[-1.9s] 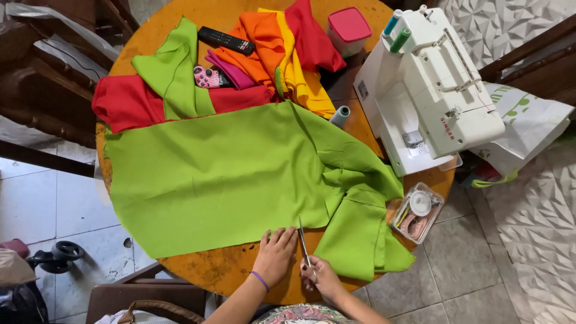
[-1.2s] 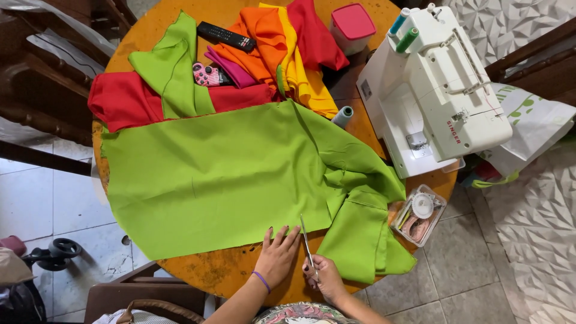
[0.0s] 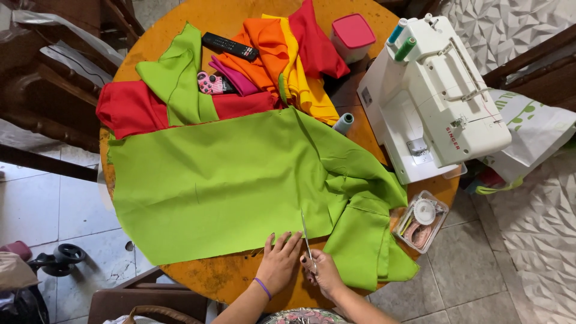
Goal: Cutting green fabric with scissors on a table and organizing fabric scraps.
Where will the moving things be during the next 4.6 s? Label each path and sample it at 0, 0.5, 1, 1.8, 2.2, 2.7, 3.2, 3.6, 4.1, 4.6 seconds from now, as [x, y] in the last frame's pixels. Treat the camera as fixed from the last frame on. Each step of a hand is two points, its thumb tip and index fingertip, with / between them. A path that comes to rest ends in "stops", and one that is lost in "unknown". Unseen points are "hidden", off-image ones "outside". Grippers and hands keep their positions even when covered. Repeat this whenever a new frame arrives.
metal scissors: [308, 245] [308, 242] [309, 236] [306, 230] [305, 222] [304, 215] [303, 211] [302, 205] [301, 204] [300, 192]
right hand: [300, 255]/[303, 261] [299, 255]/[304, 261] [302, 248]/[301, 252] [299, 244]/[301, 247] [298, 235]/[298, 238] [297, 227]/[299, 233] [298, 225]/[299, 228] [293, 213]/[299, 220] [291, 217]/[297, 220] [292, 202]/[295, 207]

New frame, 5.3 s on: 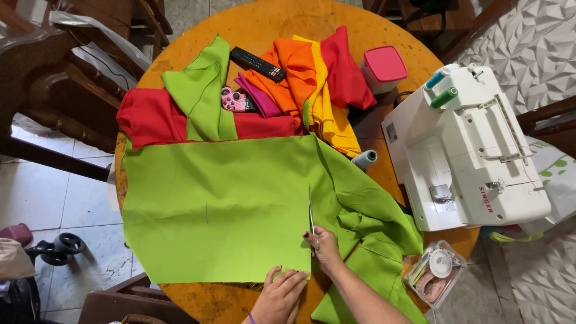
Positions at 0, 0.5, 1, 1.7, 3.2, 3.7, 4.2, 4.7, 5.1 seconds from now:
metal scissors: [311, 221] [311, 212] [311, 210] [310, 202] [310, 184] [311, 177] [311, 173] [311, 170] [311, 175]
right hand: [303, 232]/[306, 237] [302, 221]/[306, 228] [301, 220]/[304, 223] [300, 214]/[302, 214] [300, 197]/[303, 197] [303, 186]/[306, 188] [305, 183]/[306, 184] [303, 179]/[305, 181] [305, 191]/[306, 191]

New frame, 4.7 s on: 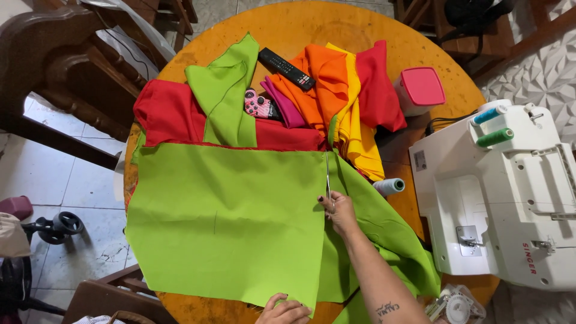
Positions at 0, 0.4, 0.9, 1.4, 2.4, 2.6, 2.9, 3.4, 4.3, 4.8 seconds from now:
metal scissors: [328, 186] [329, 193] [331, 234] [333, 226] [335, 245] stops
red fabric piece: [378, 90] [378, 90] [378, 90] [378, 90] [378, 159] [368, 281] [300, 294] [265, 282] [228, 248] [234, 242]
left hand: [308, 323]/[309, 316] [307, 315]/[308, 312] [298, 304]/[308, 288] [302, 322]/[304, 302] [268, 278]/[253, 248] [298, 287]/[252, 240] [265, 280]/[273, 280] [213, 256]/[221, 243] [166, 269]/[150, 259] [182, 231]/[171, 208]
right hand: [319, 196]/[321, 197] [320, 209]/[321, 209] [331, 258]/[337, 259] [345, 247]/[339, 251] [434, 179]/[424, 163] [487, 309]/[454, 272] [390, 254]/[382, 224] [277, 305]/[303, 291] [257, 298]/[278, 281] [267, 280]/[265, 276]

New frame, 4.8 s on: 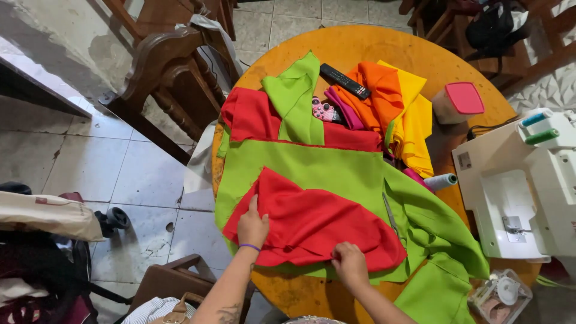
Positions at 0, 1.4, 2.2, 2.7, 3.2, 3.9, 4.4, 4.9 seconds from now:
red fabric piece: [311, 225] [325, 255] [305, 223] [306, 224] [311, 220] [328, 210] [306, 252] [344, 264]
left hand: [265, 214]/[254, 195] [215, 200]/[216, 203] [234, 169]/[226, 167] [229, 176]/[220, 176] [242, 170]/[233, 159] [274, 193]/[275, 198] [180, 204]/[185, 203] [100, 264]/[92, 255]
right hand: [335, 261]/[334, 256] [463, 217]/[451, 198] [392, 176]/[393, 172] [394, 181]/[397, 175] [381, 198]/[392, 188] [335, 196]/[338, 159] [422, 226]/[422, 216] [567, 265]/[573, 252]

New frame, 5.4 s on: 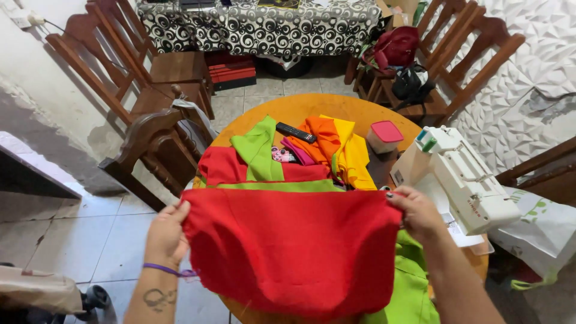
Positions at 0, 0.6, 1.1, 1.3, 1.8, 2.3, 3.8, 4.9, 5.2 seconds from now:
red fabric piece: [292, 248] [307, 256] [296, 219] [306, 229] [291, 254] [292, 256] [346, 130] stops
left hand: [187, 204]/[191, 202] [302, 242]/[308, 240] [250, 185]/[253, 182] [247, 252]/[254, 247] [261, 286]/[262, 278] [262, 268]/[241, 268] [217, 241]/[203, 237] [254, 174]/[247, 167] [254, 161]/[251, 160]
right hand: [388, 196]/[390, 198] [305, 254]/[298, 209] [356, 171]/[361, 165] [382, 227]/[384, 221] [339, 280]/[336, 278] [325, 264]/[336, 261] [335, 204]/[335, 199] [326, 275]/[331, 254] [334, 278]/[336, 261]

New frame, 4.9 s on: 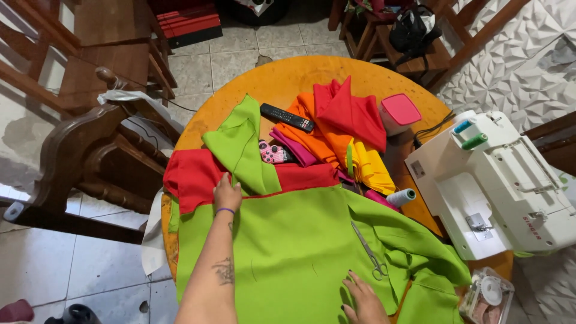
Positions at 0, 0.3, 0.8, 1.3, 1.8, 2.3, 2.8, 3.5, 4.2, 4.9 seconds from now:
smaller green fabric piece: [241, 146] [241, 147] [364, 267] outside outside [255, 289] [262, 275] [269, 269] [267, 266] [324, 282]
left hand: [238, 184]/[227, 173] [236, 169]/[232, 165] outside outside outside outside [180, 298]/[177, 303] [179, 233]/[176, 230] [203, 289]/[186, 286] [323, 319]/[323, 308]
right hand: [341, 306]/[344, 277] [350, 307]/[350, 285] [367, 295]/[411, 279] outside [323, 193]/[317, 178] [209, 234]/[187, 218] [340, 222]/[344, 210] [340, 198]/[340, 195] [352, 283]/[360, 275] [325, 277]/[323, 278]

